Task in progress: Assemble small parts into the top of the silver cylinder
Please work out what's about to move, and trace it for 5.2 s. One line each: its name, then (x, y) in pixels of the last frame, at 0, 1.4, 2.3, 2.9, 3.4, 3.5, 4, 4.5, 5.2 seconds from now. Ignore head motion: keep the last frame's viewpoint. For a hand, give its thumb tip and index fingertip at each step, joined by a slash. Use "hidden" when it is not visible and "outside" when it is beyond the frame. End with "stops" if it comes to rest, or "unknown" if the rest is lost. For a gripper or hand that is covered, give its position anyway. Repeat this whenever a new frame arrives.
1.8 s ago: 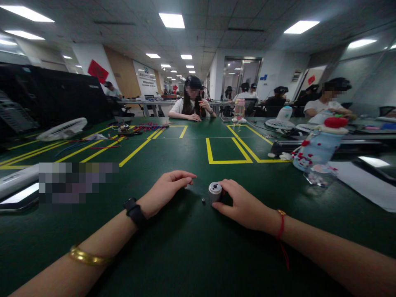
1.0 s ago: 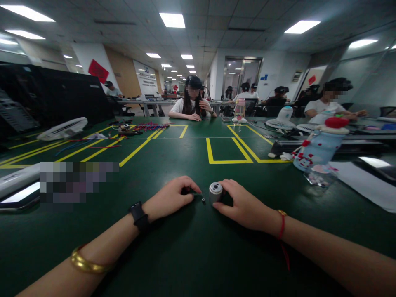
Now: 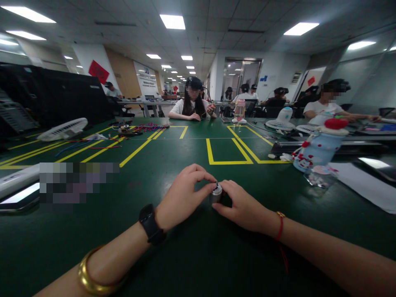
small metal nut: (217, 184) (216, 188) (216, 188) (216, 186) (206, 182) (204, 189) (205, 201) stops
left hand: (214, 184)/(217, 184) (200, 181)/(203, 182) (196, 184)/(199, 185) (215, 186)/(217, 185) (205, 183)/(207, 184) (204, 190)/(206, 190) (205, 200)/(208, 198) (194, 183)/(195, 190) (199, 193)/(200, 196)

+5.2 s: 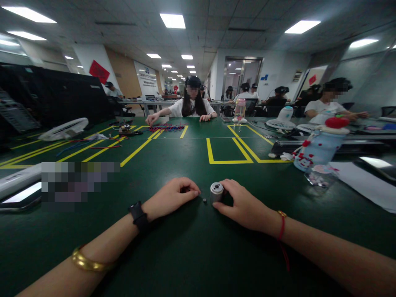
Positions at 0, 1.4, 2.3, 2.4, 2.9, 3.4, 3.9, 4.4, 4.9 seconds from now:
small metal nut: (205, 200) (217, 183) (216, 186) (216, 186) (216, 186) (217, 186) (210, 181) (206, 191) (206, 201)
left hand: (199, 192)/(200, 195) (213, 184)/(218, 183) (203, 184)/(211, 182) (201, 182)/(206, 183) (198, 180)/(202, 180) (217, 186)/(220, 185) (210, 182)/(212, 181) (205, 191)/(208, 192) (206, 202)/(210, 200)

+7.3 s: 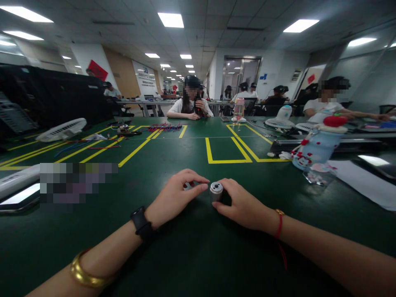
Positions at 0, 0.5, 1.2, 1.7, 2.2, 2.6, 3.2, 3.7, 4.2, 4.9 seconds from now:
small metal nut: (208, 184) (216, 184) (216, 186) (216, 186) (216, 180) (205, 195) (203, 201) stops
left hand: (207, 185)/(211, 183) (215, 183)/(222, 181) (196, 179)/(200, 179) (203, 180)/(205, 176) (214, 180)/(216, 179) (204, 197)/(207, 194) (199, 188)/(203, 189) (195, 180)/(197, 186) (196, 182)/(199, 188) (203, 204)/(206, 197)

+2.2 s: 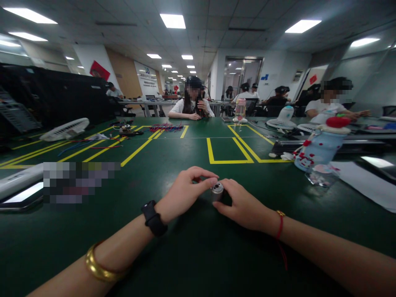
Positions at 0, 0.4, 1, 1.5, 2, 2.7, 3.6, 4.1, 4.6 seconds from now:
small metal nut: (218, 180) (207, 195) (205, 201) (205, 201) (205, 201) (205, 201) (219, 184) (196, 191) (198, 195)
left hand: (216, 180)/(218, 179) (206, 197)/(209, 194) (201, 188)/(205, 189) (197, 180)/(199, 186) (198, 182)/(201, 188) (205, 204)/(208, 197) (216, 184)/(223, 183) (196, 190)/(198, 190) (196, 196)/(200, 193)

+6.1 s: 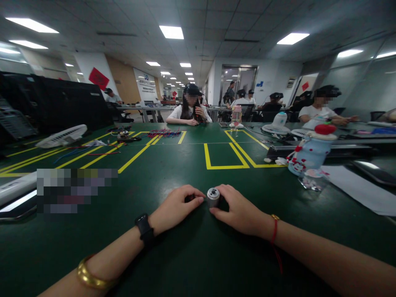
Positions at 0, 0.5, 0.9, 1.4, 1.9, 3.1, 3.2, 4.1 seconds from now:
small metal nut: (204, 198) (215, 190) (203, 186) (203, 203) (201, 207) stops
left hand: (203, 198)/(207, 200) (213, 189)/(216, 191) (203, 186)/(206, 188) (201, 204)/(205, 202) (188, 183)/(190, 188) (197, 206)/(203, 203) (197, 206)/(203, 203) (193, 197)/(200, 199)

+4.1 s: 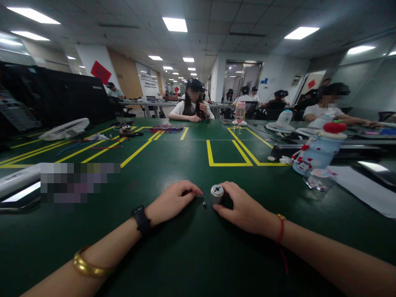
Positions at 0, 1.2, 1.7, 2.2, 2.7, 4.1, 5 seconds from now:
small metal nut: (204, 203) (204, 203) (204, 203) (204, 203) (210, 186) (217, 189) (217, 189)
left hand: (196, 193)/(203, 196) (196, 193)/(203, 197) (196, 193)/(204, 197) (198, 193)/(204, 194) (208, 186)/(214, 187) (212, 185)/(218, 181) (198, 182)/(201, 184)

